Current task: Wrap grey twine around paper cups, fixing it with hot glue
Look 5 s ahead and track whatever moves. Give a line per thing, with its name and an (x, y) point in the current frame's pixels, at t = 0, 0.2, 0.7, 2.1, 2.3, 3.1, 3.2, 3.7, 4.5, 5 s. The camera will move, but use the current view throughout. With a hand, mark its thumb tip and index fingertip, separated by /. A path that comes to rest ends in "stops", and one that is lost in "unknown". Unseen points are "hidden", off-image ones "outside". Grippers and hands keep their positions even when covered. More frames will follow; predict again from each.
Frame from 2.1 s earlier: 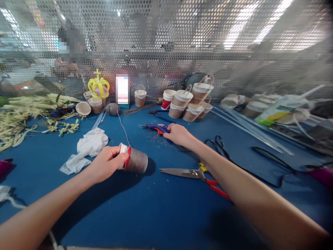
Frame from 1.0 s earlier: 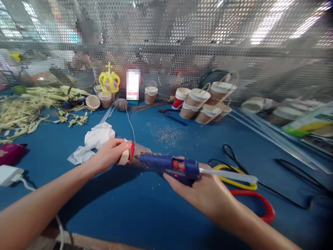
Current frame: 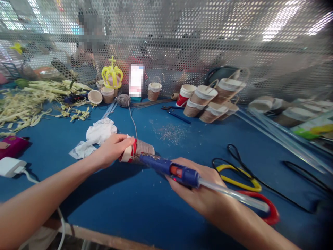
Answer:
blue hot glue gun: (174, 172) (175, 171) (180, 168) hidden (181, 168) (183, 163) (181, 168) (174, 176) (182, 157) (179, 147)
left hand: (137, 139)/(133, 150) (138, 141)/(135, 153) (140, 143)/(136, 156) (141, 144)/(142, 160) (140, 145)/(137, 160) (140, 145)/(141, 159) (140, 144)/(138, 158) (139, 145)/(134, 157) (140, 143)/(138, 159) (141, 144)/(137, 160)

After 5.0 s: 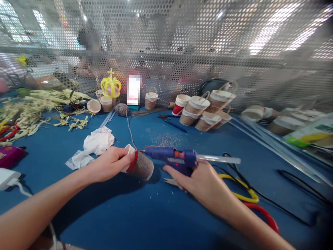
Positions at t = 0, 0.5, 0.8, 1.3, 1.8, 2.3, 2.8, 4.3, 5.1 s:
twine-wrapped paper cup: (139, 163) (136, 160) (136, 164) (145, 143) (140, 163) (139, 161) (139, 160) (136, 151) (135, 153)
blue hot glue gun: (174, 157) (177, 133) (172, 136) stops
left hand: (137, 153)/(133, 170) (132, 147)/(122, 161) (133, 147)/(125, 163) (132, 134)/(128, 131) (137, 165)/(152, 170) (137, 163)/(151, 163) (142, 161)/(148, 164) (142, 164)/(131, 155) (141, 161)/(139, 160)
right hand: (167, 165)/(173, 174) (172, 135)/(174, 143) (166, 138)/(169, 142) (148, 157)/(145, 143) (160, 139)/(139, 151) (164, 137)/(163, 141) (155, 151)/(155, 155) (145, 176)/(141, 182) (154, 163)/(150, 169)

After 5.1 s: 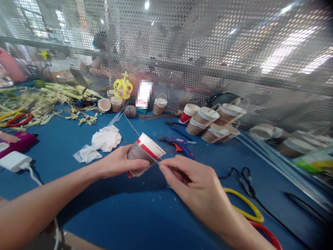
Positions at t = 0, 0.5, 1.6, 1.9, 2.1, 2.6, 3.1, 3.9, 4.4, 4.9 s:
twine-wrapped paper cup: (144, 154) (145, 157) (145, 158) (145, 158) (144, 156) (138, 146) (139, 148) (141, 152) (142, 153) (139, 153)
large scissors with red and yellow handles: (238, 210) (238, 210) (238, 210) (238, 210) (238, 210) (216, 206) (214, 208) (209, 167) (200, 164) (177, 167)
left hand: (150, 163)/(147, 162) (150, 163)/(147, 166) (144, 161)/(149, 169) (148, 162)/(150, 161) (149, 167)/(149, 155) (136, 139)/(145, 157) (142, 146)/(145, 154) (146, 156)/(147, 154) (147, 158)/(146, 154) (148, 163)/(142, 151)
right hand: (163, 166)/(158, 172) (162, 166)/(158, 171) (160, 163)/(164, 145) (154, 166)/(157, 149) (154, 160)/(155, 150) (227, 207)/(210, 189) (241, 227)/(209, 195) (210, 191)/(187, 159) (194, 188)/(183, 156) (168, 190)/(176, 169)

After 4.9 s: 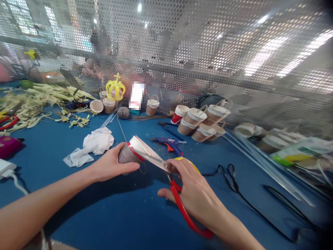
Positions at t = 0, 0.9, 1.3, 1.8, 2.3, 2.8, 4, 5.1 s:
twine-wrapped paper cup: (131, 154) (131, 155) (129, 159) (130, 158) (127, 160) (129, 158) stops
large scissors with red and yellow handles: (166, 167) (169, 173) (167, 171) (168, 173) stops
left hand: (140, 164)/(135, 152) (137, 162)/(135, 151) (136, 161)/(139, 159) (139, 163)/(137, 157) (130, 158)/(139, 163) (137, 165)/(136, 159) (137, 163)/(139, 162) (138, 164)/(136, 155)
right hand: (159, 190)/(166, 168) (161, 185)/(165, 174) (156, 197)/(164, 173) (160, 188)/(165, 176) (158, 194)/(165, 176) (159, 189)/(164, 177) (160, 189)/(164, 179) (161, 186)/(164, 178)

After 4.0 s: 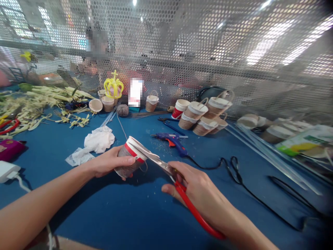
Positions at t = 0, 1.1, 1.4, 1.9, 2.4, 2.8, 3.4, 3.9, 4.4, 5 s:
left hand: (137, 159)/(140, 159) (139, 160)/(137, 152) (129, 153)/(140, 159) (138, 162)/(140, 157) (127, 154)/(139, 158) (139, 163)/(139, 159) (129, 156)/(139, 159) (138, 163)/(137, 156) (130, 155)/(138, 155) (135, 159)/(137, 151)
right hand: (162, 184)/(166, 174) (163, 181)/(166, 173) (162, 184)/(167, 173) (162, 184)/(166, 173) (162, 187)/(167, 174) (160, 186)/(166, 172) (161, 188)/(168, 172) (161, 184)/(167, 174) (160, 191)/(167, 173) (162, 183)/(166, 176)

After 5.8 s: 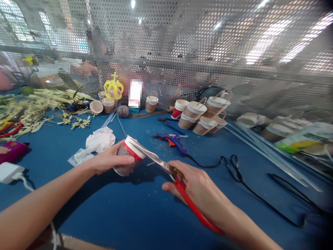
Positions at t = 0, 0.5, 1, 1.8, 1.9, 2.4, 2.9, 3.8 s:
left hand: (136, 159)/(138, 147) (130, 156)/(139, 151) (136, 159)/(137, 150) (136, 160)/(138, 145) (135, 159)/(136, 143) (134, 161)/(140, 148) (134, 158)/(137, 145) (137, 160)/(139, 150)
right hand: (161, 182)/(167, 174) (160, 191)/(166, 171) (162, 182)/(166, 173) (160, 185)/(165, 173) (161, 183)/(165, 173) (157, 192)/(165, 171) (160, 181)/(165, 174) (160, 182)/(166, 173)

